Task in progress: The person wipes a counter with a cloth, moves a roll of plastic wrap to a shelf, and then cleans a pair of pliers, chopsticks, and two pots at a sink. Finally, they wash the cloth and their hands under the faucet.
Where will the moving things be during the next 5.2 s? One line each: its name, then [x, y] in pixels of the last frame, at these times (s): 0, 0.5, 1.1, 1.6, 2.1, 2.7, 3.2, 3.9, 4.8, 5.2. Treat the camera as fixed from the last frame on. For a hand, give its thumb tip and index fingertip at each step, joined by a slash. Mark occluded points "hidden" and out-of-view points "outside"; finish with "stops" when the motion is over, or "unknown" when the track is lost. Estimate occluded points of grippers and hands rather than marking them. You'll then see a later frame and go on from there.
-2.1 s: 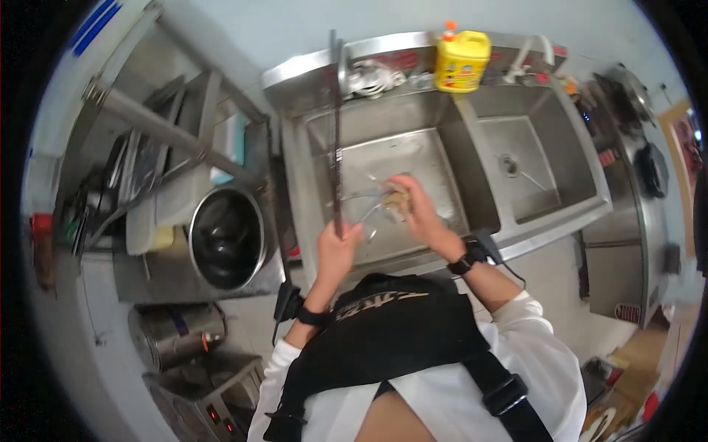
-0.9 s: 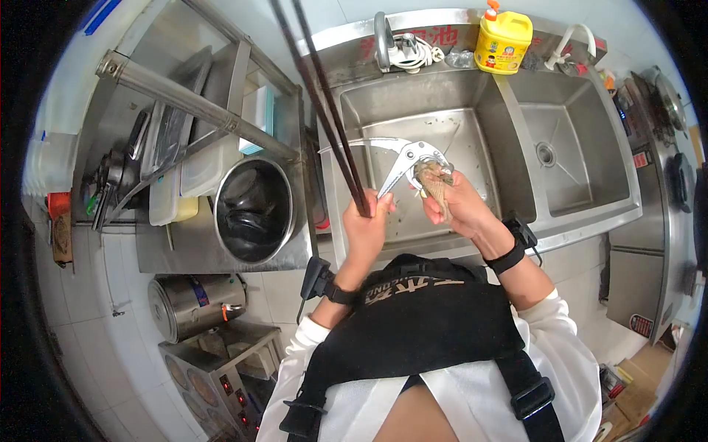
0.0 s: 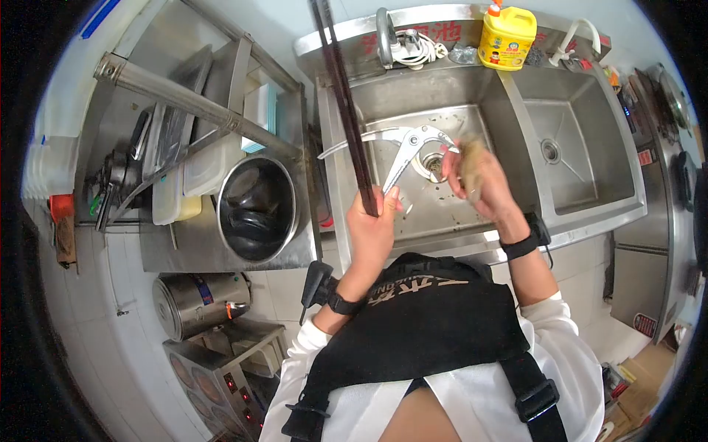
long dark chopsticks: [346, 108] [372, 107] [386, 96] [388, 135] [388, 112] [383, 119] [394, 131] [470, 114] [405, 123] [403, 128]
metal gripper pliers: [406, 145] [412, 146] [412, 149] [390, 160] [386, 148] [380, 161] [395, 169] [399, 110] [394, 131] [394, 133]
small beige scrubbing rag: [471, 168] [478, 167] [459, 154] [425, 141] [397, 130] hidden hidden hidden hidden hidden
left hand: [396, 189]/[383, 208] [400, 191]/[394, 201] [393, 180]/[384, 192] [387, 182]/[387, 188] [393, 156]/[391, 163] [389, 169]/[392, 183] [391, 185]/[392, 198] [403, 126]/[405, 119] [390, 157]/[388, 147] [397, 115]/[398, 99]
right hand: [458, 152]/[442, 150] [475, 141]/[450, 130] [452, 142]/[443, 136] [404, 56]/[402, 56] [388, 108]/[386, 113] [376, 115]/[376, 118] [395, 91]/[392, 93] [464, 110]/[462, 113] [398, 115]/[389, 113] [394, 110]/[389, 114]

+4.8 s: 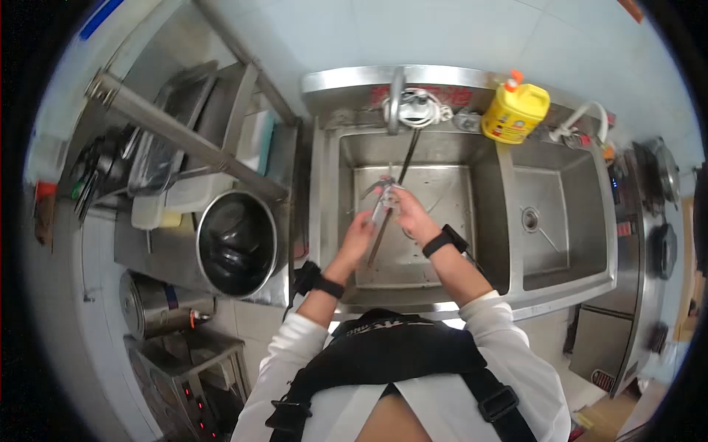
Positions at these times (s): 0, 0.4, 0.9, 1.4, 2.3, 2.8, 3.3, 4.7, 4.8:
long dark chopsticks: [395, 193] [391, 195] [402, 196] [386, 185] [380, 180] [387, 178] [388, 173] [377, 207] [383, 223]
metal gripper pliers: [383, 199] [382, 202] [393, 203] [389, 197] [374, 194] [385, 194] [385, 189] [395, 222] [396, 228]
left hand: [374, 224]/[373, 213] [389, 187]/[393, 169] [393, 173]/[397, 166] [372, 170]/[374, 168] [385, 191]/[383, 186] [404, 191]/[401, 184] [400, 184]/[401, 189] [383, 198]/[386, 196] [386, 206]/[388, 203]
right hand: [390, 185]/[381, 180] [386, 175]/[381, 178] [396, 190]/[390, 192] [387, 181]/[376, 188] [381, 183]/[377, 181] [396, 205]/[398, 188] [444, 156]/[441, 163] [397, 224]/[400, 208] [395, 248]/[398, 231]

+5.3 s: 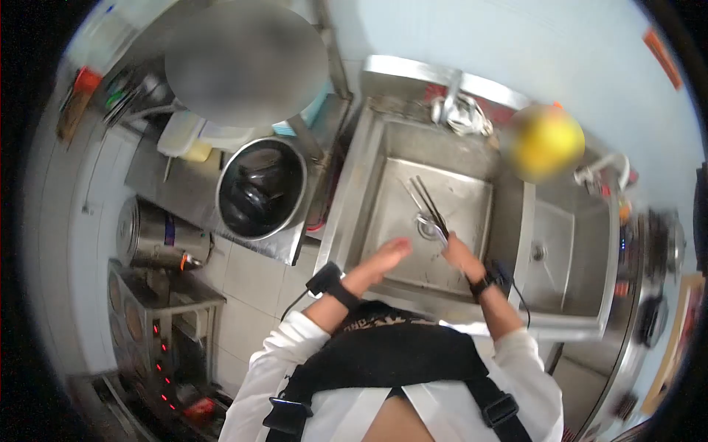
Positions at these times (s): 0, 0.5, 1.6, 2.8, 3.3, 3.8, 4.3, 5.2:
long dark chopsticks: [442, 229] [432, 221] [198, 192] [214, 166] stops
metal gripper pliers: [431, 222] [418, 221] [182, 190] [165, 173] [154, 144] [140, 95] [188, 64] [119, 85]
left hand: [411, 249]/[409, 240] [370, 266]/[375, 259] [170, 224]/[175, 221] [164, 178]/[169, 177] [149, 147]/[157, 145] [141, 157]/[147, 154] [123, 148]/[128, 145] [103, 128]/[108, 121]
right hand: [444, 246]/[449, 230] [418, 250]/[417, 229] [182, 197]/[181, 199] [217, 154]/[225, 151] [153, 162]/[156, 160] [132, 110]/[139, 100] [181, 68]/[186, 60] [113, 94]/[117, 86]

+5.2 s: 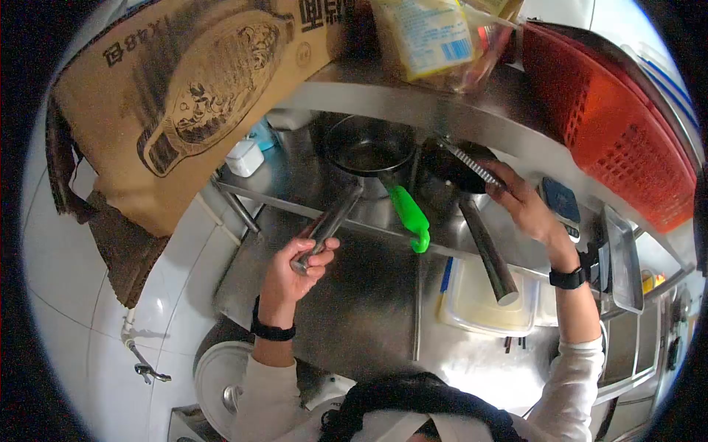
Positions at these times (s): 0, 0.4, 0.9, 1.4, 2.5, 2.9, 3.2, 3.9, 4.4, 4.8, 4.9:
metal gripper pliers: [467, 161] [427, 164] [418, 353] [529, 326] [528, 294] stops
saucepan with long steel handle: [371, 157] [371, 168] [356, 207] [362, 204] [355, 219] [341, 210] [356, 202] [353, 165] [355, 158] stops
steel ladle pot with green handle: [371, 145] [372, 158] [362, 204] [383, 203] [354, 215] [350, 175] [373, 166] [472, 158] [458, 147] [481, 165] [481, 165]
left hand: [309, 240]/[327, 222] [336, 286]/[339, 248] [319, 359]/[331, 344] [345, 346]/[356, 338] [318, 372]/[329, 332] [324, 350]/[327, 304] [329, 340]/[334, 296] [325, 265]/[342, 254] [351, 277]/[368, 261] [404, 350]/[414, 346] [416, 356]/[427, 353]
right hand: [490, 191]/[482, 166] [456, 198]/[439, 168] [475, 399]/[455, 383] [534, 360]/[535, 344] [443, 309]/[443, 279] [458, 230]/[459, 212] [472, 233]/[472, 236] [544, 220]/[523, 219] [478, 198]/[470, 197] [479, 366]/[476, 361] [494, 371]/[493, 364]

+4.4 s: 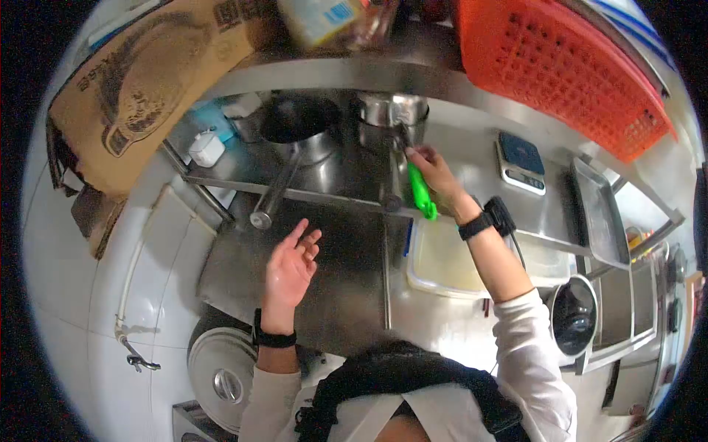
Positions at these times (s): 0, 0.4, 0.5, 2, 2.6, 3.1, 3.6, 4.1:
steel ladle pot with green handle: [393, 108] [417, 122] [417, 122] [417, 122] hidden hidden hidden hidden
left hand: [285, 237]/[305, 223] [362, 314]/[374, 310] [375, 320]/[388, 317] [485, 346]/[489, 344] outside outside unknown
right hand: [412, 153]/[408, 154] [444, 329]/[439, 323] [468, 335]/[464, 327] [512, 354]/[506, 344] outside outside unknown

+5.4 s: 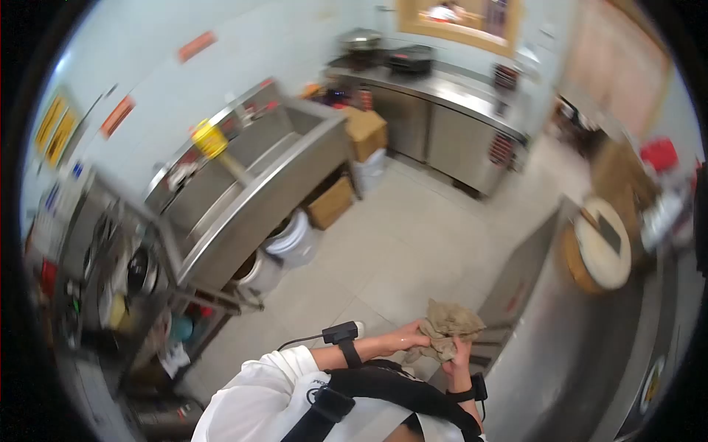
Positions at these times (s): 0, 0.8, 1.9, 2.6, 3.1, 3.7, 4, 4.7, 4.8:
light tan stained cloth: [451, 320] [208, 263] [177, 205] [175, 186] [170, 199] [100, 196] [114, 194] [171, 189] [173, 188]
darker brown cloth: [434, 349] [249, 194] [211, 154] [261, 180] [269, 186] stops
left hand: [428, 344]/[436, 326] [199, 248]/[209, 246] [168, 193]/[169, 192] [156, 181]/[164, 176] [145, 194]/[149, 191] [86, 186]/[82, 183] [104, 184]/[105, 179] [163, 182]/[165, 181] [165, 181]/[166, 180]
right hand: [451, 335]/[456, 320] [265, 184]/[263, 186] [230, 130]/[231, 133] [281, 163]/[283, 168] [293, 159]/[302, 164] [302, 23]/[308, 24] [195, 64]/[199, 65] [169, 173]/[171, 175] [166, 172]/[168, 175]

